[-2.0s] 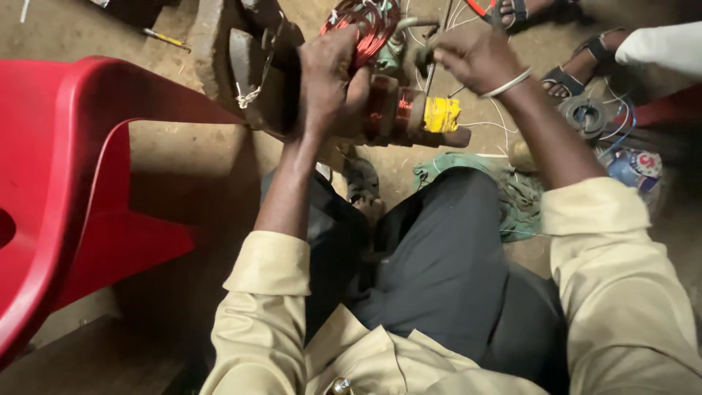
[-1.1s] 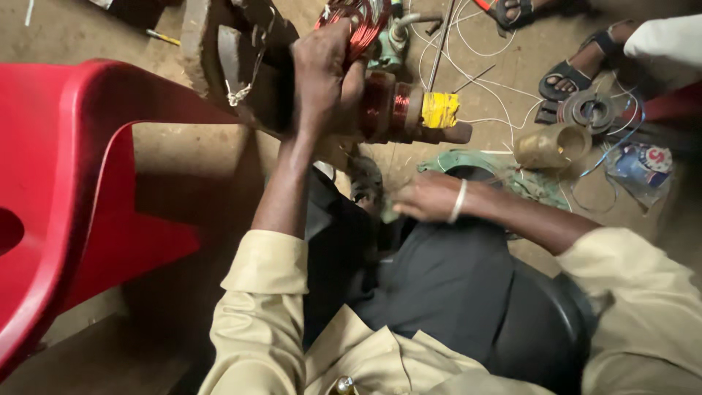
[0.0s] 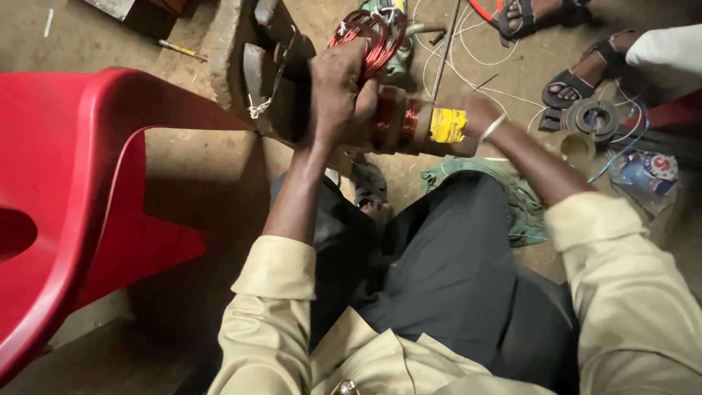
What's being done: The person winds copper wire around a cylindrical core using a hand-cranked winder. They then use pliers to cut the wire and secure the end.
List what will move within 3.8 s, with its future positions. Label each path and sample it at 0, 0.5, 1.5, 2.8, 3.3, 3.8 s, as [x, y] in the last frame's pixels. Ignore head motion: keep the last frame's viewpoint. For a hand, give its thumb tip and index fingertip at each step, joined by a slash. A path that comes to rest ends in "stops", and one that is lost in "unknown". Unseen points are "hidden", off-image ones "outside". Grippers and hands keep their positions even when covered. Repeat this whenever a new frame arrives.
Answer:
small green cloth scrap: [408, 145] [421, 70] hidden hidden hidden hidden
right hand: [436, 115]/[440, 109] [449, 75]/[453, 68] [432, 117]/[423, 99] [408, 131]/[406, 108] [405, 134]/[403, 110] [406, 130]/[400, 108]

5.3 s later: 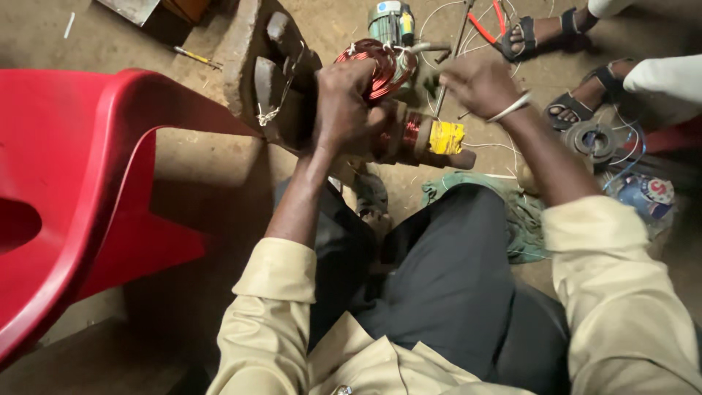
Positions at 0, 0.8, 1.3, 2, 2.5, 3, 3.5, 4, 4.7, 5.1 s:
wooden winding form with copper coils: [342, 108] [345, 113] [344, 119] [341, 118] [340, 118] [345, 117] [340, 112] [356, 106] [330, 104] [324, 107]
small green cloth scrap: [431, 81] [408, 175] hidden hidden [386, 207] [392, 199] [390, 197] [388, 196] [428, 157] [454, 91]
left hand: [381, 100]/[360, 86] [386, 105]/[362, 90] [383, 112]/[361, 96] [380, 103]/[365, 90] [378, 110]/[361, 90] [378, 99]/[367, 84] [373, 97]/[360, 83] [385, 85]/[375, 69] [377, 92]/[355, 77] [375, 91]/[359, 77]
right hand: [445, 83]/[443, 75] [410, 167]/[406, 162] [431, 120]/[435, 114] [417, 157]/[417, 152] [395, 220]/[402, 214] [397, 218]/[405, 214] [405, 213]/[406, 203] [407, 203]/[406, 191] [457, 156]/[455, 140] [475, 85]/[474, 77]

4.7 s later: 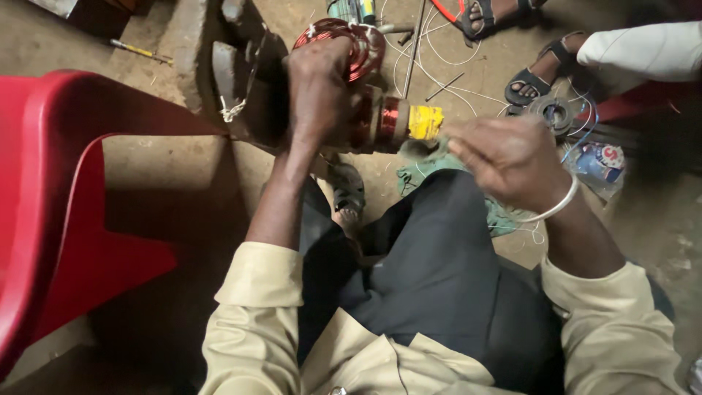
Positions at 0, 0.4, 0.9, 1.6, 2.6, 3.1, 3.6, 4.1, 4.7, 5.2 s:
wooden winding form with copper coils: [313, 97] [306, 100] [306, 90] [314, 106] [303, 107] [311, 104] [316, 106] [312, 109] [320, 112] [317, 115]
small green cloth scrap: [420, 147] [437, 77] [399, 179] [416, 128] [386, 221] [396, 187] hidden hidden hidden [421, 103]
left hand: [360, 82]/[338, 67] [358, 81]/[341, 67] [357, 78]/[343, 52] [365, 96]/[347, 74] [351, 90]/[340, 70] [358, 92]/[347, 67] [360, 93]/[347, 77] [359, 95]/[348, 73] [366, 105]/[357, 84] [366, 100]/[353, 83]
right hand: [450, 144]/[446, 128] [458, 70]/[456, 63] [427, 183]/[433, 178] [453, 132]/[456, 126] [403, 216]/[408, 209] [410, 193]/[397, 190] [421, 139]/[409, 128] [417, 132]/[414, 127] [428, 111]/[432, 98] [448, 99]/[450, 92]

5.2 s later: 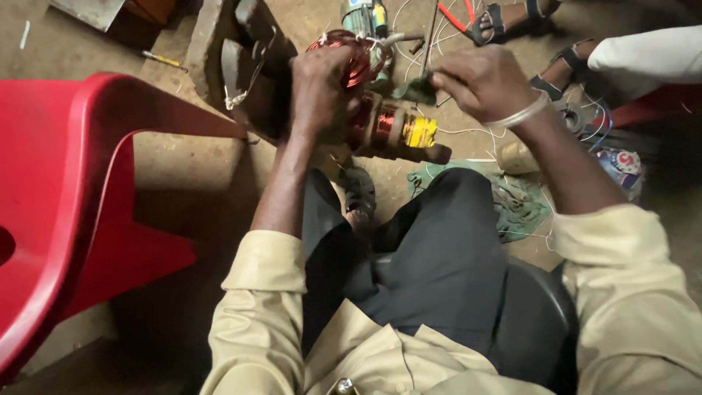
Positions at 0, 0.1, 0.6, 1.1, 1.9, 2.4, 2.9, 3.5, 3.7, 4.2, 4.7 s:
small green cloth scrap: [417, 90] [416, 91] [415, 96] [394, 137] [411, 106] [422, 87] [397, 137] [394, 128] [403, 111] [419, 78] [404, 108]
right hand: [443, 85]/[446, 79] [430, 99]/[431, 96] [438, 90]/[439, 87] [434, 143]/[439, 131] [430, 106]/[437, 104] [441, 85]/[442, 76] [438, 141]/[439, 134] [434, 127]/[433, 121] [422, 127]/[417, 126] [433, 90]/[428, 80] [432, 116]/[436, 108]

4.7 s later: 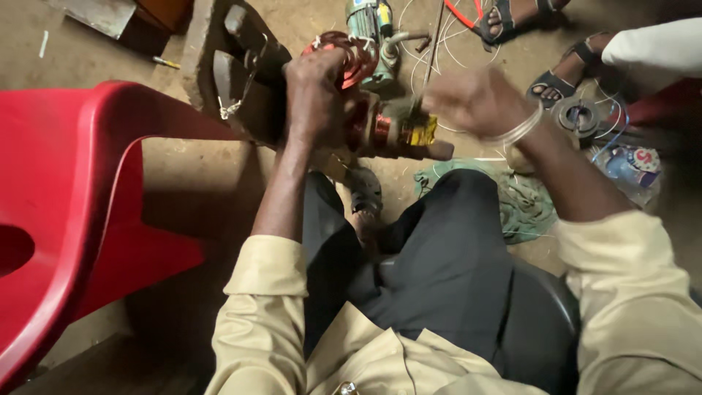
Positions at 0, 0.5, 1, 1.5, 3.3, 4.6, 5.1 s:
wooden winding form with copper coils: [310, 103] [309, 102] [307, 104] [309, 104] [309, 101] [316, 108] [336, 105]
small green cloth scrap: [406, 111] [396, 151] [392, 211] [400, 195] [397, 200] stops
left hand: [361, 93]/[344, 68] [356, 93]/[338, 70] [351, 95]/[333, 73] [353, 95]/[337, 66] [355, 93]/[336, 66] [356, 93]/[350, 64] [372, 80]/[359, 64]
right hand: [434, 119]/[438, 111] [429, 153]/[427, 145] [410, 207]/[409, 202] [409, 187]/[402, 183] [409, 193]/[403, 189] [413, 199]/[405, 195] [411, 206]/[409, 198]

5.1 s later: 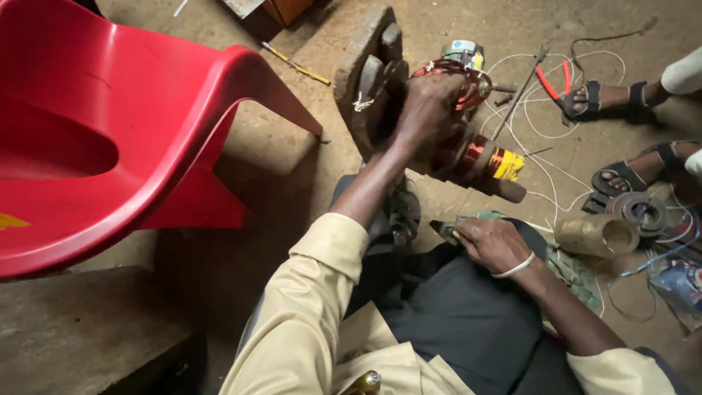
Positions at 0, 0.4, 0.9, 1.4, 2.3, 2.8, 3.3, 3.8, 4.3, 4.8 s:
wooden winding form with copper coils: [422, 123] [408, 108] [410, 103] [446, 111] [442, 108] [436, 112] [436, 113] [417, 104] [416, 111] [416, 120]
small green cloth scrap: [444, 230] [443, 221] [442, 214] [545, 146] [494, 173] [474, 184] [468, 181] stops
left hand: [462, 111]/[457, 93] [453, 108]/[445, 82] [455, 96]/[449, 76] [491, 92]/[492, 84] [494, 77]/[493, 72] [472, 79]/[475, 70] [475, 76]/[475, 68] [459, 73]/[460, 57] [466, 88]/[453, 76] [463, 100]/[456, 79]
right hand: [458, 237]/[457, 229] [458, 229]/[458, 221] [457, 222]/[463, 218] [562, 152]/[563, 152] [500, 189]/[500, 186] [482, 187]/[480, 187] [477, 183]/[473, 189] [479, 184]/[474, 174] [480, 178]/[480, 177] [478, 174]/[479, 174]

